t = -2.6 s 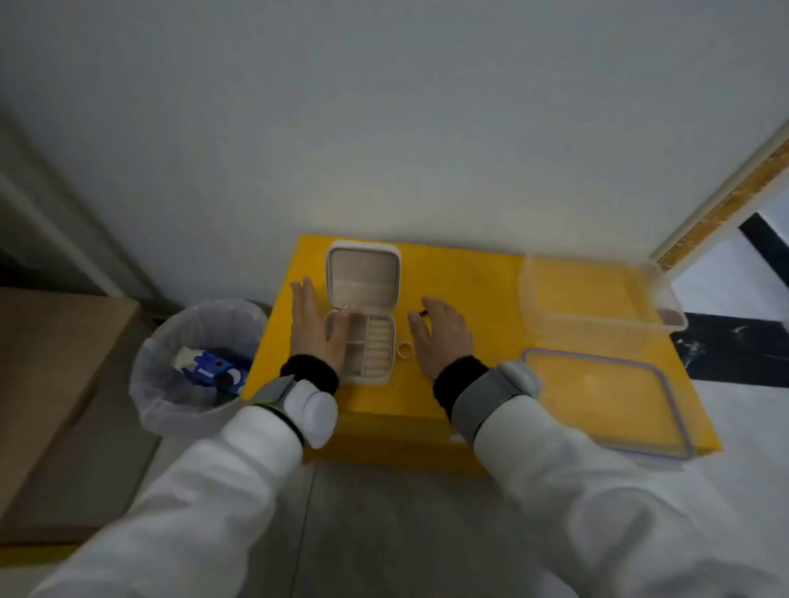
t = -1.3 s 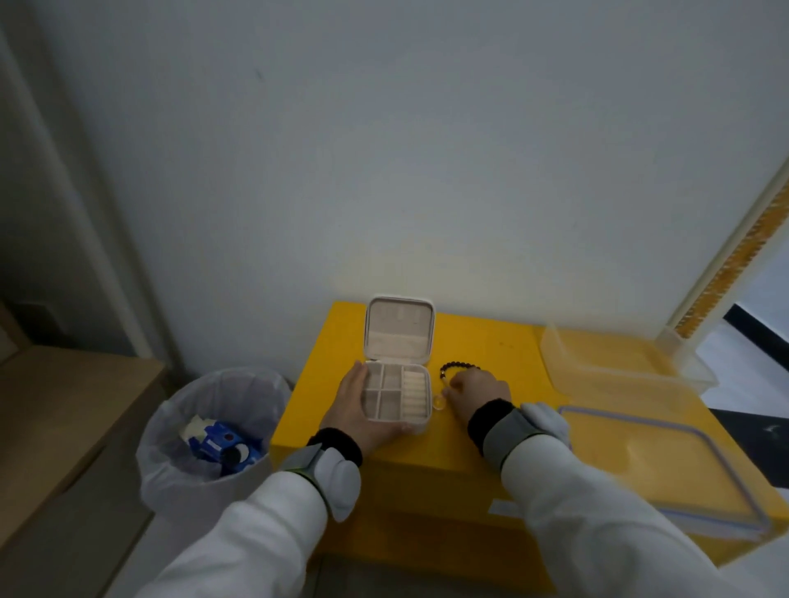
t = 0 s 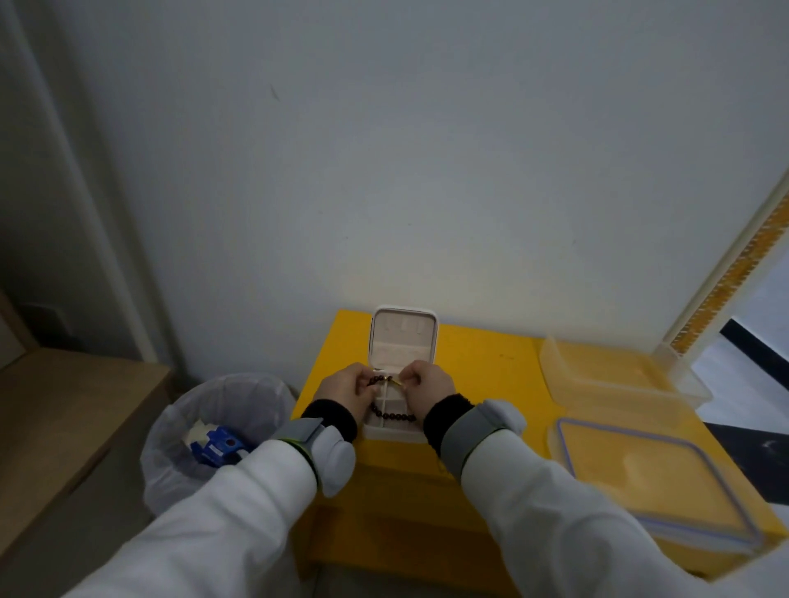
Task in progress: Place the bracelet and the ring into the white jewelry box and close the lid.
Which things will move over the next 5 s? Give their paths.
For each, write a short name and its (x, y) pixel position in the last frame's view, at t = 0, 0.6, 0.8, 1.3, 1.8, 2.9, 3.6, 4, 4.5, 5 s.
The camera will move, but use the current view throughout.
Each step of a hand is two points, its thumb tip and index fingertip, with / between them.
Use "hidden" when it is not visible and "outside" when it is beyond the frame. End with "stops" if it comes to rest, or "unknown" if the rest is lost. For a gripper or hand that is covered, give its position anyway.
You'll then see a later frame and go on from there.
white jewelry box: (401, 376) (401, 376) (401, 376) (401, 376) (401, 376) (401, 376) (401, 376) (401, 376) (400, 376) (400, 394)
dark beaded bracelet: (392, 399) (425, 414) (398, 401) stops
pale ring: (441, 412) (441, 412) (443, 411) (449, 410) (390, 394) hidden hidden (392, 407) stops
thin metal ring: hidden (461, 432) hidden hidden hidden (455, 426) (430, 385) hidden hidden hidden
left hand: (372, 383)/(370, 376) (413, 388)/(420, 372) (450, 410)/(452, 389) (448, 405)/(432, 396) (387, 395)/(383, 379) (446, 403)/(447, 388) (409, 384)/(403, 340) (349, 400)/(332, 360) (386, 349)/(357, 324) (387, 373)/(359, 346)
right hand: (412, 377)/(403, 375) (499, 404)/(489, 401) (469, 419)/(471, 412) (458, 409)/(453, 401) (411, 401)/(390, 384) (453, 428)/(459, 417) (433, 384)/(432, 384) (391, 378)/(392, 372) (421, 347)/(442, 337) (447, 351)/(443, 355)

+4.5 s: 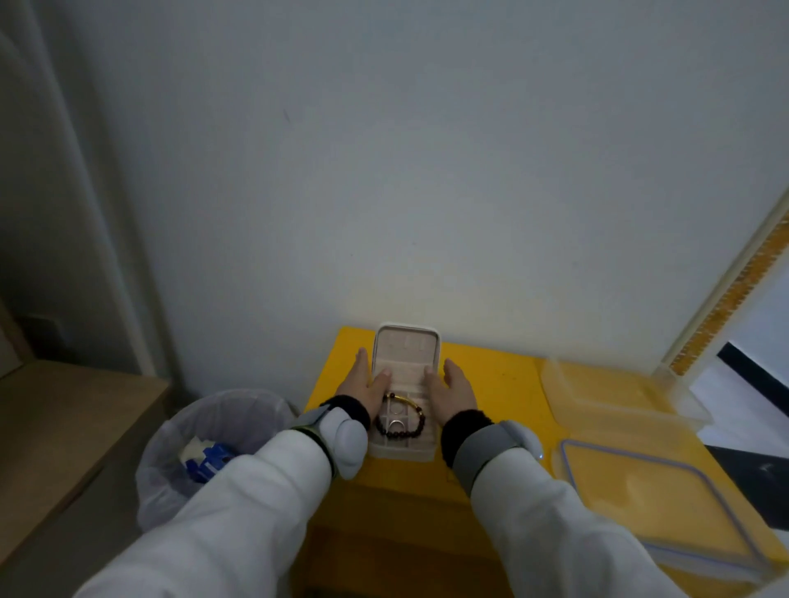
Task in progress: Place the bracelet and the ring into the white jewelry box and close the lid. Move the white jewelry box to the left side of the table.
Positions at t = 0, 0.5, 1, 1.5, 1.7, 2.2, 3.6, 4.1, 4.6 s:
white jewelry box: (404, 395) (404, 413) (402, 415) (402, 415) (401, 411) (433, 428) (448, 472) (464, 453) (457, 418)
left hand: (390, 367)/(362, 342) (392, 392)/(363, 364) (383, 409)/(363, 400) (371, 407)/(377, 439) (377, 402)/(374, 425) (419, 424)/(384, 399) (395, 405)/(421, 419) (389, 405)/(391, 414) (399, 438)/(415, 458)
right hand: (425, 366)/(445, 356) (452, 371)/(446, 375) (436, 408)/(435, 410) (436, 417)/(434, 406) (436, 418)/(436, 405) (453, 394)/(462, 400) (452, 408)/(439, 427) (470, 392)/(459, 400) (491, 371)/(486, 386)

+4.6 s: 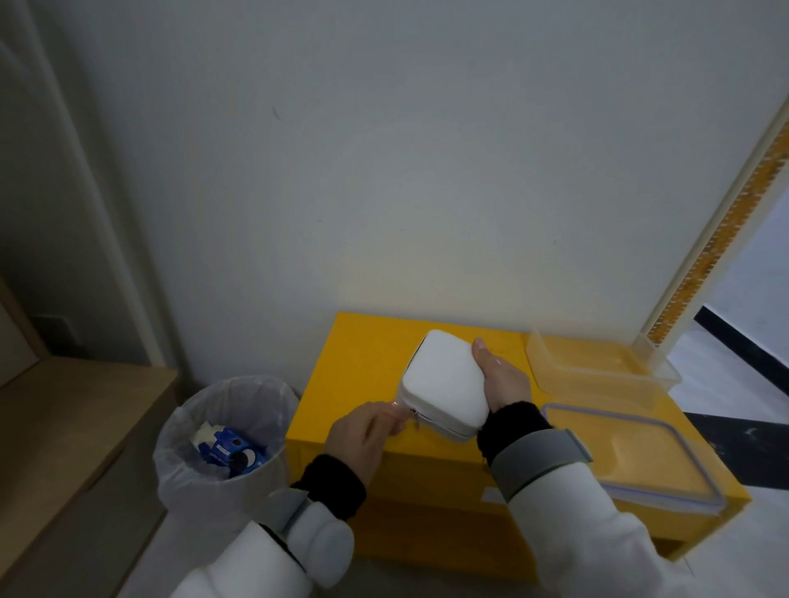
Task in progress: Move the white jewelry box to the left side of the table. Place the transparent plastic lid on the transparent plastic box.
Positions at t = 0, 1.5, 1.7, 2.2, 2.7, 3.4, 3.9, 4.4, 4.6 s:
white jewelry box: (444, 383) (384, 377) (397, 382) (433, 411) (431, 417) (427, 437) (419, 420) (415, 403) (415, 403)
left hand: (391, 401)/(406, 418) (373, 370)/(341, 354) (386, 379)/(360, 356) (417, 401)/(392, 374) (419, 403)/(392, 385) (400, 418)/(385, 409) (388, 398)/(370, 392) (497, 387)/(476, 346) (506, 413)/(482, 373)
right hand: (473, 340)/(470, 355) (430, 407)/(434, 431) (446, 391)/(448, 399) (477, 374)/(478, 362) (458, 387)/(464, 386) (462, 419)/(467, 413) (438, 407)/(446, 395) (576, 503)/(581, 427) (617, 501)/(590, 442)

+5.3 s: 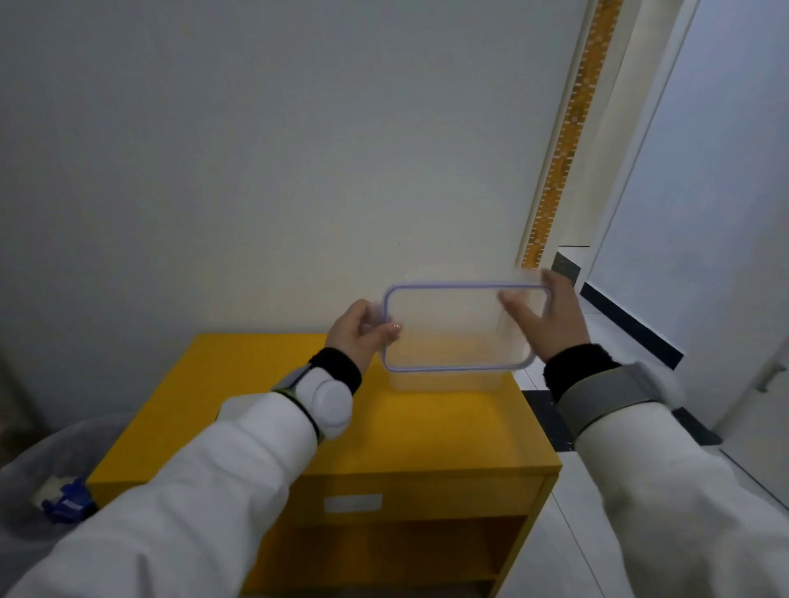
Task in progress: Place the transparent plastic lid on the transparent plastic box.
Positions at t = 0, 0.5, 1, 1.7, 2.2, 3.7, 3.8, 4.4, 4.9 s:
transparent lid with blue rim: (466, 327) (449, 310) (438, 343) (398, 377) (394, 391) (396, 389) (395, 390) (396, 390) (395, 364)
transparent plastic box: (449, 361) (449, 361) (438, 370) (398, 408) (397, 410) (397, 412) (396, 411) (397, 412) (394, 388)
left hand: (395, 323)/(383, 329) (390, 301)/(392, 313) (381, 334)/(390, 341) (325, 367)/(329, 377) (331, 371)/(308, 369) (326, 379)/(338, 403) (326, 379)/(330, 393) (331, 373)/(329, 389) (343, 356)/(325, 345)
right hand: (499, 289)/(530, 270) (506, 313)/(503, 319) (496, 344)/(495, 351) (466, 382)/(474, 382) (458, 401)/(486, 387) (458, 384)/(462, 395) (459, 381)/(468, 383) (469, 379)/(459, 397) (470, 378)/(462, 401)

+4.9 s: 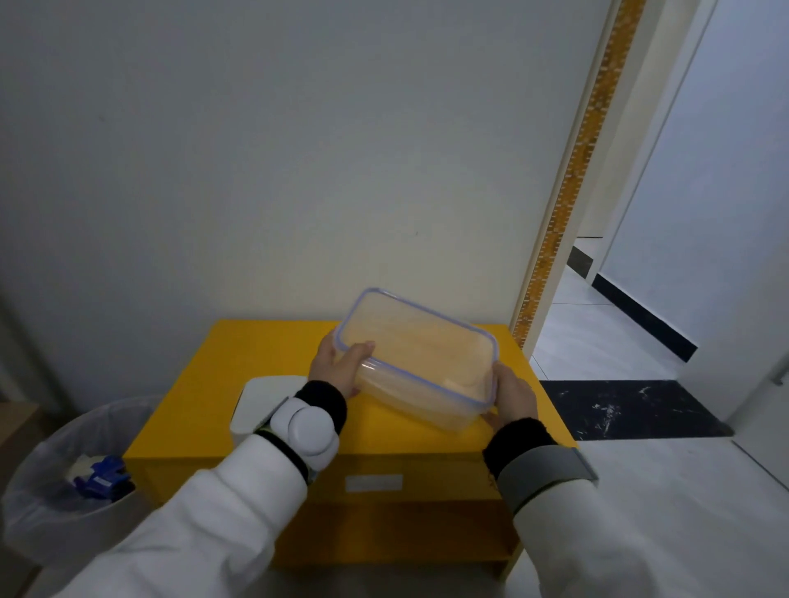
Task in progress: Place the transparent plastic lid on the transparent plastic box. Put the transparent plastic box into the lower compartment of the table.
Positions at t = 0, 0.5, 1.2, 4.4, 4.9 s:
transparent lid with blue rim: (417, 349) (415, 398) (404, 389) hidden hidden
transparent plastic box: (414, 372) (411, 415) (403, 411) hidden hidden
left hand: (366, 341)/(347, 329) (356, 318)/(346, 319) (367, 374)/(346, 360) unknown
right hand: (490, 363)/(481, 386) (434, 363)/(440, 353) (438, 360)/(455, 370) unknown

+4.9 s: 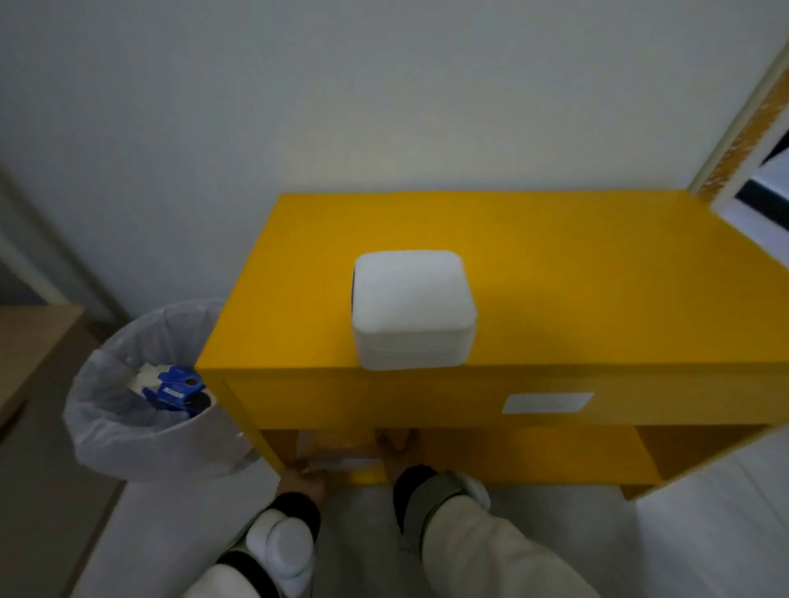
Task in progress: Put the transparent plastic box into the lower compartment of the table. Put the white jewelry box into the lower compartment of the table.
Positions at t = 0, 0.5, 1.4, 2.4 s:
white jewelry box: (413, 307) (413, 307) (413, 311) (389, 477)

